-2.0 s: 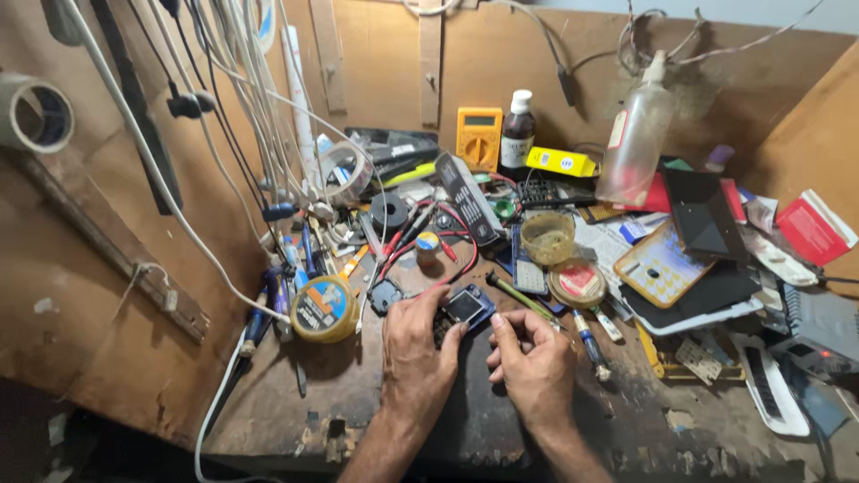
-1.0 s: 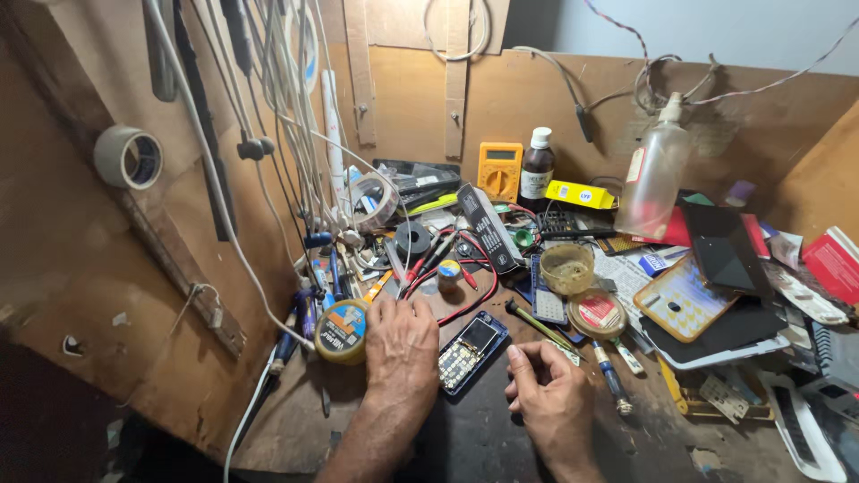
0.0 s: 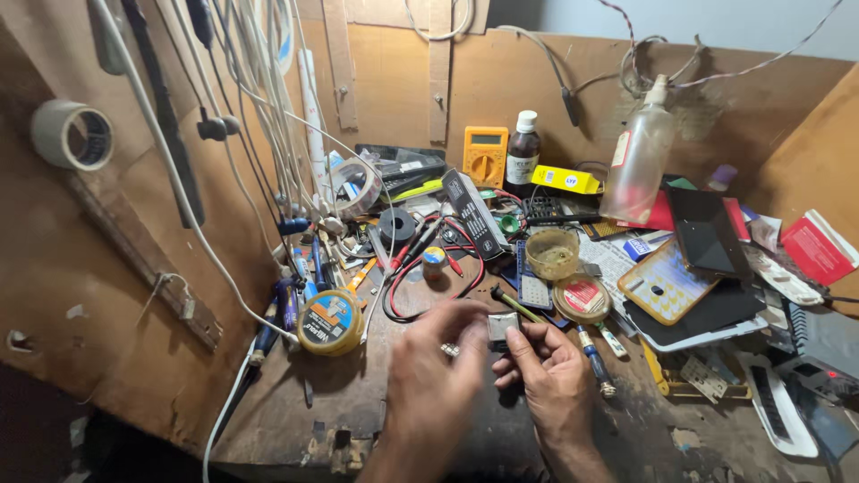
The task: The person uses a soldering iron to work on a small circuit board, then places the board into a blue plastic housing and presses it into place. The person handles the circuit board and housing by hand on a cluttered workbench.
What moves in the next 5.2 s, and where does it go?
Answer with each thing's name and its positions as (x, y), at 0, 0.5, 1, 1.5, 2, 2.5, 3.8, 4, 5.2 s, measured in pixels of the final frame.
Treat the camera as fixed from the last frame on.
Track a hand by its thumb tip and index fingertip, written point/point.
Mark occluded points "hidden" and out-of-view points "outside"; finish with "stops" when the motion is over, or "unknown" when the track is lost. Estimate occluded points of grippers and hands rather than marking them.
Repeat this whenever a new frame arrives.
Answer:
blue phone housing with circuit board and screen: (456, 343) (456, 343) (462, 326) (467, 321) (464, 324) (451, 338) (441, 340) stops
small square gray metal phone part: (502, 327) (503, 335) (507, 295) (503, 297) (504, 296) (499, 299) (460, 319) stops
left hand: (478, 343)/(482, 328) (545, 413)/(542, 403) (487, 341)/(445, 295) (489, 340)/(446, 298) (478, 326)/(454, 296) (458, 360)/(435, 318) (454, 358)/(427, 310) stops
right hand: (514, 335)/(510, 336) (515, 333)/(510, 332) (515, 297)/(522, 279) (513, 299)/(513, 280) (513, 300)/(517, 279) (506, 303)/(509, 280) (467, 311)/(473, 302) (467, 312)/(476, 302) (460, 335)/(473, 307)

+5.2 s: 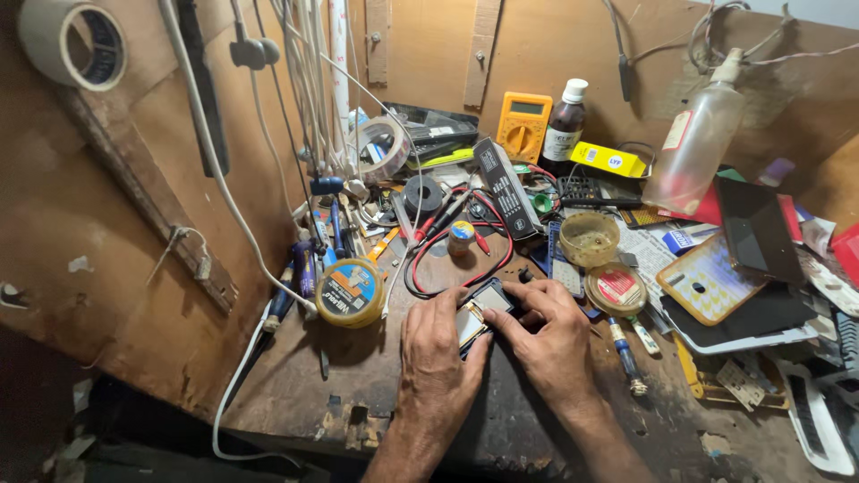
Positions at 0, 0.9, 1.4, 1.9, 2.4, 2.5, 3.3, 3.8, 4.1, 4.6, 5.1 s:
blue phone housing with circuit board and screen: (476, 318) (474, 316) (477, 314) (480, 314) (479, 319) (485, 316) (494, 311) (485, 317) (483, 309) stops
left hand: (484, 338)/(461, 286) (478, 338)/(460, 286) (476, 337)/(460, 285) (487, 338)/(462, 286) (488, 338)/(465, 287) (491, 336)/(466, 285) (503, 339)/(466, 286) (490, 350)/(458, 294) (492, 343)/(461, 292) stops
right hand: (491, 315)/(507, 286) (482, 326)/(486, 293) (486, 332)/(489, 296) (517, 322)/(510, 284) (502, 329)/(500, 288) (498, 331)/(498, 287) (545, 314)/(540, 285) (511, 322)/(505, 285) (501, 318)/(495, 283) (525, 311)/(509, 296) (519, 308)/(504, 284)

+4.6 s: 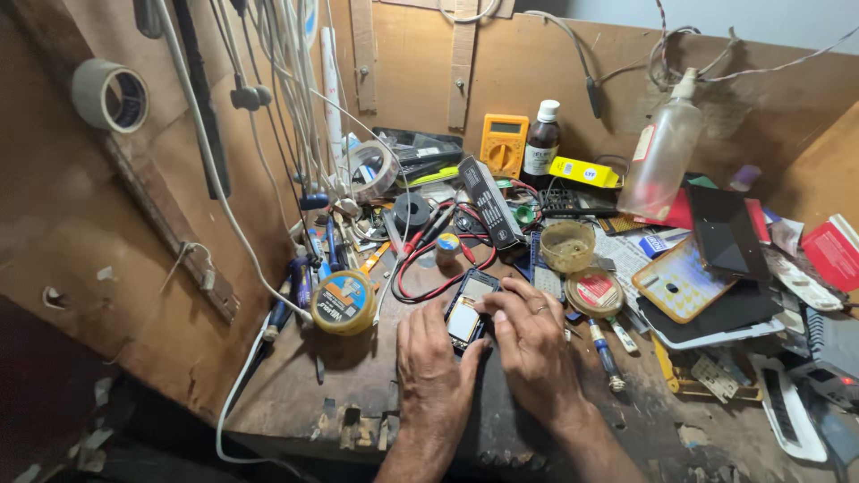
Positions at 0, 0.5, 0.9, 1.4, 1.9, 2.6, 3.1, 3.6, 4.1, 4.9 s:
blue phone housing with circuit board and screen: (470, 310) (471, 314) (470, 311) (477, 305) (487, 312) (486, 317) (499, 324) (501, 322) (501, 324) (493, 315)
phone keypad, black with white backing: (558, 333) (558, 333) (558, 333) (558, 333) (558, 333) (558, 333) (558, 333) (554, 332) (550, 330) (524, 333)
left hand: (480, 345)/(444, 301) (479, 347)/(445, 306) (479, 338)/(443, 312) (475, 326)/(440, 305) (470, 270)/(461, 275) (461, 329)/(454, 312) (475, 327)/(473, 312) (490, 322)/(493, 309) (462, 310)/(468, 299) (502, 315)/(496, 315)
right hand: (503, 311)/(489, 298) (497, 309)/(484, 288) (499, 308)/(483, 287) (502, 309)/(485, 286) (523, 307)/(513, 271) (519, 306)/(513, 280) (564, 296)/(558, 280) (555, 337)/(562, 323) (550, 339)/(566, 326) (524, 346)/(524, 293)

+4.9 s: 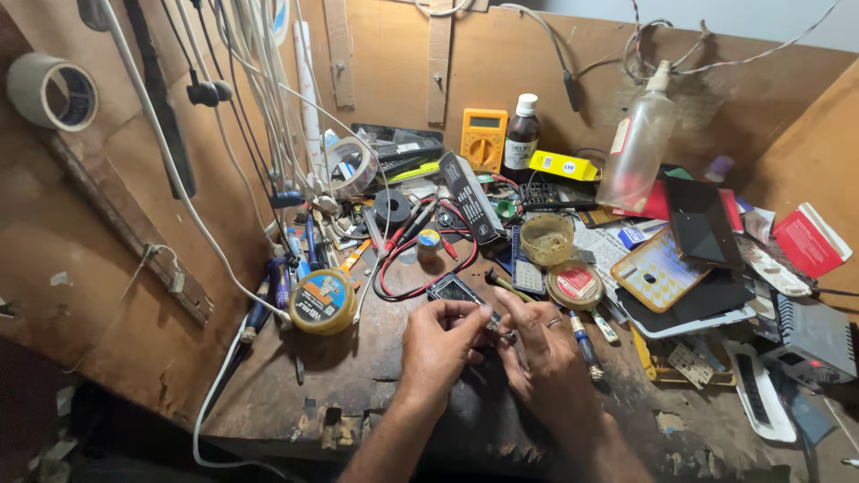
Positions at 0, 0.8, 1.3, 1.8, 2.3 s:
phone keypad, black with white backing: (501, 329) (506, 307) (502, 317) (469, 322) (474, 322)
left hand: (481, 312)/(476, 312) (427, 295)/(428, 297) (440, 282)/(427, 288) (459, 288)/(425, 276) (407, 260)/(405, 271)
right hand: (504, 342)/(501, 289) (512, 306)/(513, 306) (508, 310)/(509, 312) (482, 317)/(485, 316) (485, 316)/(488, 317)

